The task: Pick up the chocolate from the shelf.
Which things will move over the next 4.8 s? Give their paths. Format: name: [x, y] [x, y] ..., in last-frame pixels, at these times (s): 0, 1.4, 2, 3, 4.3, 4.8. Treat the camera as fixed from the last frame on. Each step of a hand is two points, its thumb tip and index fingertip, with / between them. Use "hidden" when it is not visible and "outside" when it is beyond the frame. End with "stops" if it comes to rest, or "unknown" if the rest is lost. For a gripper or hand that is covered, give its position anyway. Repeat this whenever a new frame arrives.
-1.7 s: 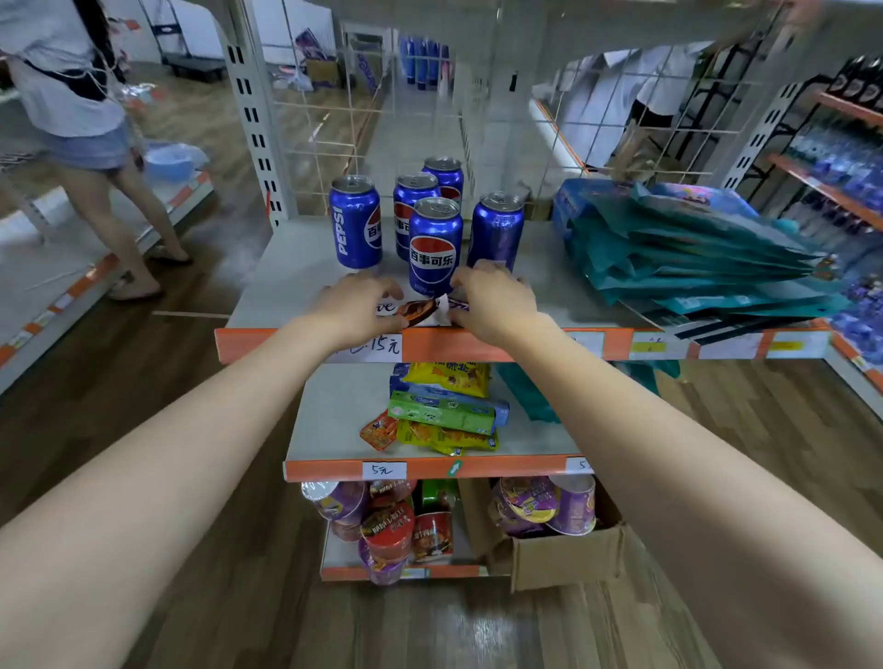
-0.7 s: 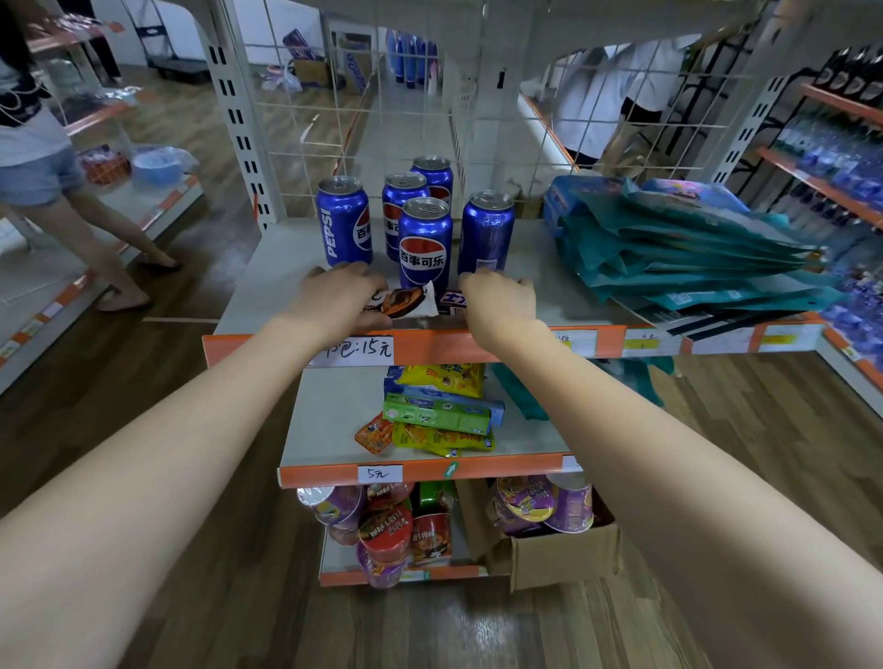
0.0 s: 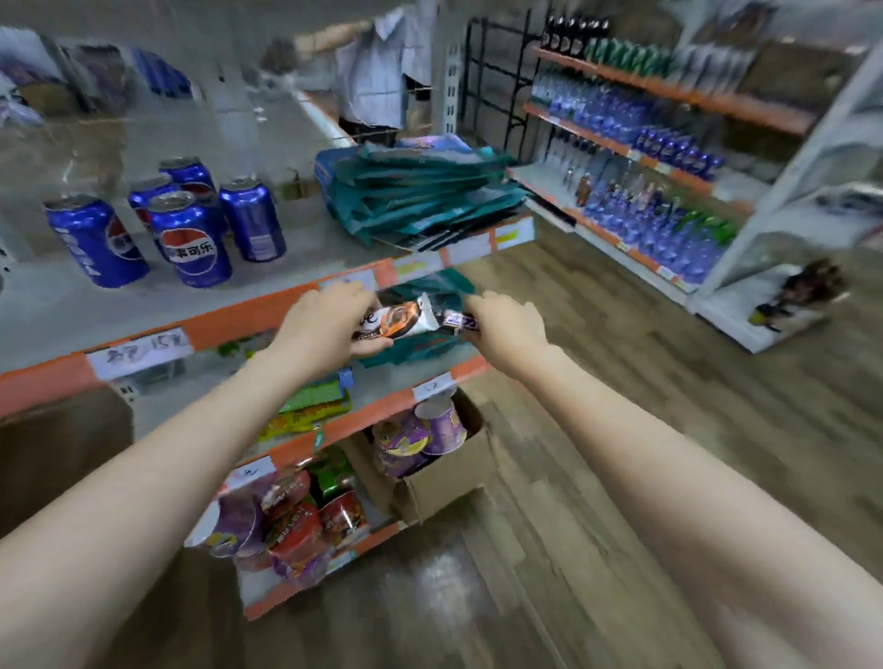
white and brown Dove chocolate bar: [393, 320] outside outside outside outside outside
brown Snickers bar: [461, 321] outside outside outside outside outside
left hand: [388, 341]/[369, 313] outside outside outside outside outside
right hand: [464, 328]/[472, 312] outside outside outside outside outside

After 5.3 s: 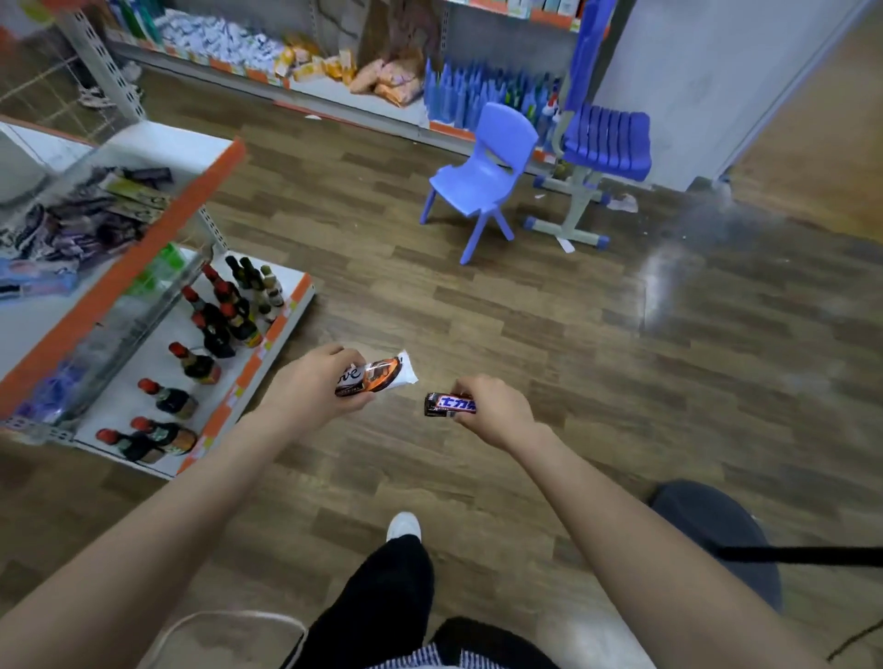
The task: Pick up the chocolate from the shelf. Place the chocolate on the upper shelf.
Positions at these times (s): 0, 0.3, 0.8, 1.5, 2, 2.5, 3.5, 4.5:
white and brown Dove chocolate bar: [373, 375] [356, 302] [294, 236] [188, 218] [138, 211] [72, 203] [45, 210] outside
brown Snickers bar: [453, 404] [424, 325] [362, 242] [257, 204] [199, 194] [132, 178] [95, 167] [45, 127]
left hand: [372, 393]/[361, 364] [357, 316]/[345, 294] [299, 246]/[282, 233] [198, 219]/[171, 219] [147, 210]/[117, 211] [81, 199]/[50, 202] [55, 209]/[20, 213] [8, 164]/outside
right hand: [453, 410]/[454, 395] [425, 329]/[426, 318] [364, 242]/[363, 236] [262, 195]/[257, 199] [205, 192]/[194, 191] [136, 177]/[122, 175] [99, 167]/[81, 163] [45, 128]/[13, 122]

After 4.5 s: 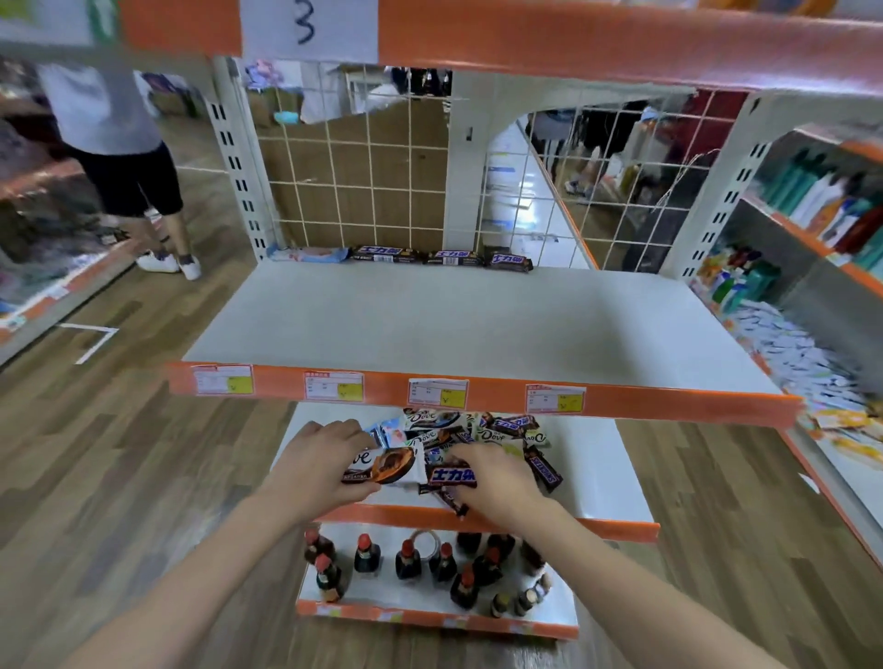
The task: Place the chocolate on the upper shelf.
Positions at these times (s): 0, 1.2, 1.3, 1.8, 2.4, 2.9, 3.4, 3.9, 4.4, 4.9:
white and brown Dove chocolate bar: [384, 466] [415, 318] [421, 309] [432, 294] [413, 266] [394, 276] [394, 277] [382, 275] [363, 280] [315, 262]
brown Snickers bar: [451, 475] [477, 328] [481, 325] [492, 306] [461, 266] [448, 266] stops
left hand: [376, 495]/[369, 456] [412, 334]/[409, 305] [418, 324]/[415, 296] [431, 303]/[424, 284] [414, 276]/[409, 255] [395, 284]/[388, 265] [393, 284]/[387, 263] [383, 283]/[377, 261] [365, 290]/[356, 266] [317, 273]/[311, 248]
right hand: [447, 480]/[442, 449] [472, 329]/[466, 312] [480, 324]/[474, 309] [493, 301]/[493, 284] [462, 261]/[457, 241] [445, 264]/[444, 244] [447, 265]/[448, 246] [447, 262]/[450, 242] [464, 278]/[467, 258] [427, 281]/[433, 264]

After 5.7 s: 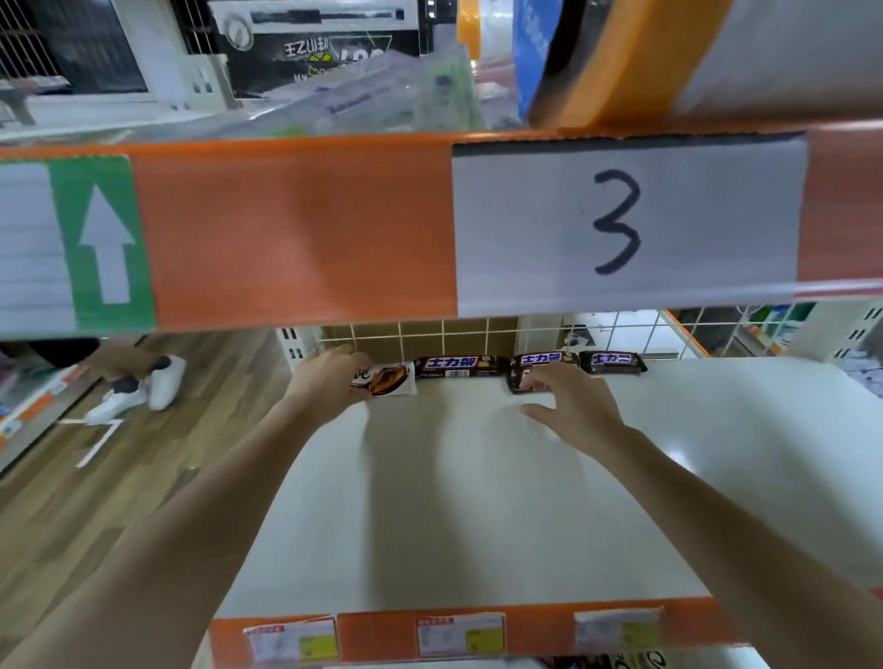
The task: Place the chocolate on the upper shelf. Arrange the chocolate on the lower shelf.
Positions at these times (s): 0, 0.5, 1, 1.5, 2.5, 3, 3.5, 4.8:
left hand: [372, 387]/[370, 358] [364, 387]/[362, 358] [405, 412]/[400, 374] [492, 458]/[483, 415] outside/[722, 659] outside outside/[598, 664] [568, 631]/[563, 607]
right hand: [519, 404]/[523, 384] [513, 407]/[514, 388] [556, 424]/[559, 400] [657, 465]/[652, 442] outside outside outside [601, 610]/[593, 582]

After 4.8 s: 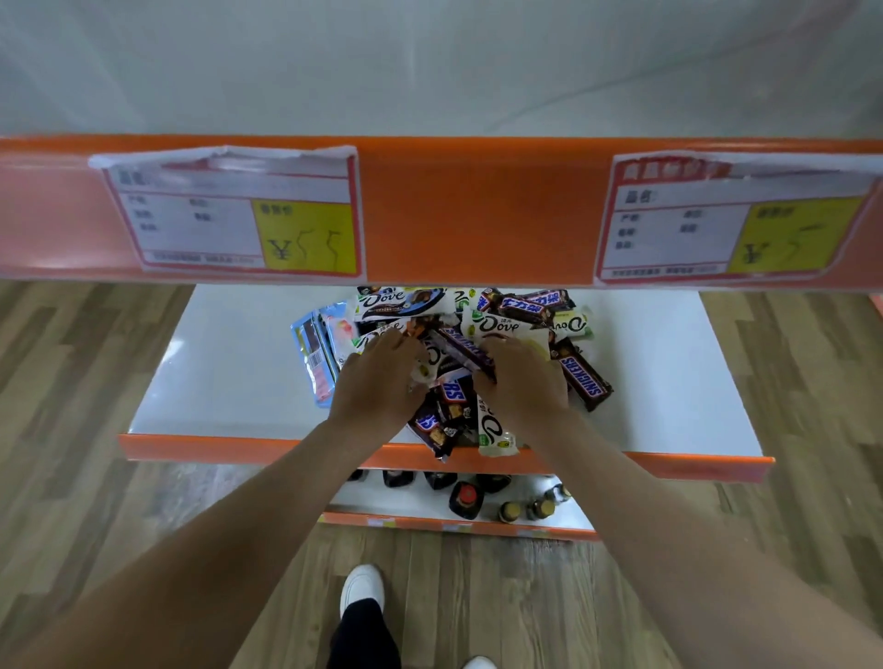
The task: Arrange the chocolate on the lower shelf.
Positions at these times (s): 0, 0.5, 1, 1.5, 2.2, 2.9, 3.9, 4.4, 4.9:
yellow Dove chocolate bar: [491, 417] [491, 417] [491, 417] [499, 378] [517, 381] [504, 416] [350, 480] [41, 132] outside
brown Snickers bar: [464, 352] [515, 374] [514, 368] [568, 390] [578, 407] [581, 424] [579, 465] [620, 200] outside
left hand: [424, 379]/[426, 355] [418, 378]/[423, 358] [423, 380]/[423, 361] [520, 418]/[480, 372] [519, 410]/[477, 375] [495, 443]/[477, 396] [259, 520]/[333, 360] outside/[9, 33] outside
right hand: [476, 361]/[479, 334] [526, 380]/[532, 388] [501, 370]/[528, 354] [564, 395]/[576, 363] [567, 409]/[582, 379] [600, 428]/[589, 391] [591, 477]/[560, 377] [592, 210]/[561, 11] outside

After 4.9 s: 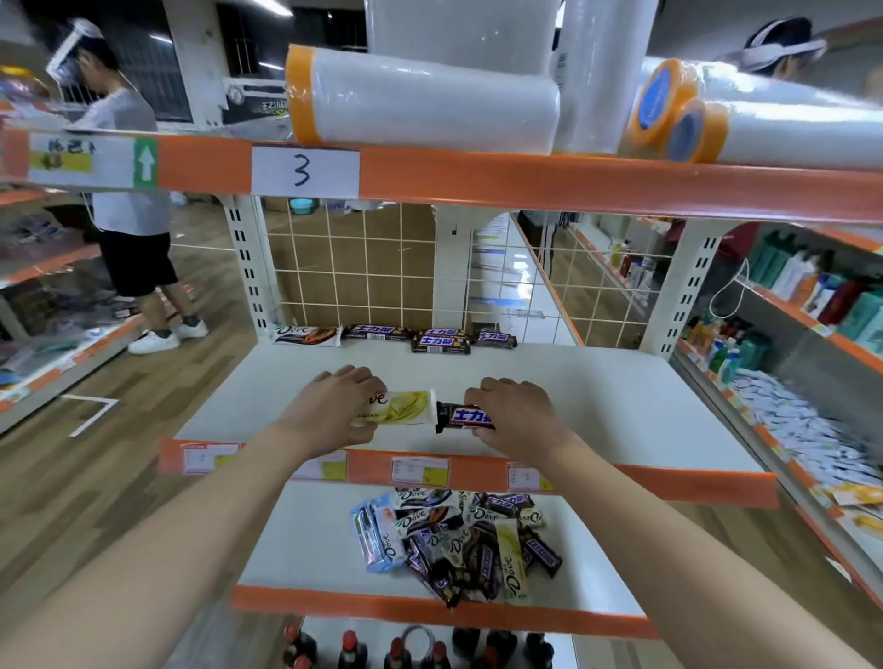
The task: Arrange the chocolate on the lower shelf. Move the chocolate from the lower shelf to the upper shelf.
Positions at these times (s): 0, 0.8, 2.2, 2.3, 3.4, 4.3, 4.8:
yellow Dove chocolate bar: [393, 407] [367, 345] [317, 344] [307, 344] stops
brown Snickers bar: [469, 417] [431, 352] [443, 349] stops
left hand: [377, 421]/[387, 386] [352, 359]/[362, 333] [303, 359]/[313, 331] [291, 358]/[303, 334] [295, 343]/[303, 321] [414, 393]/[423, 366] [454, 430]/[463, 404]
right hand: [469, 417]/[464, 391] [433, 352]/[433, 337] [380, 348]/[384, 331] [366, 348]/[369, 331] [348, 345]/[348, 332] [488, 399]/[488, 383] [531, 433]/[523, 418]

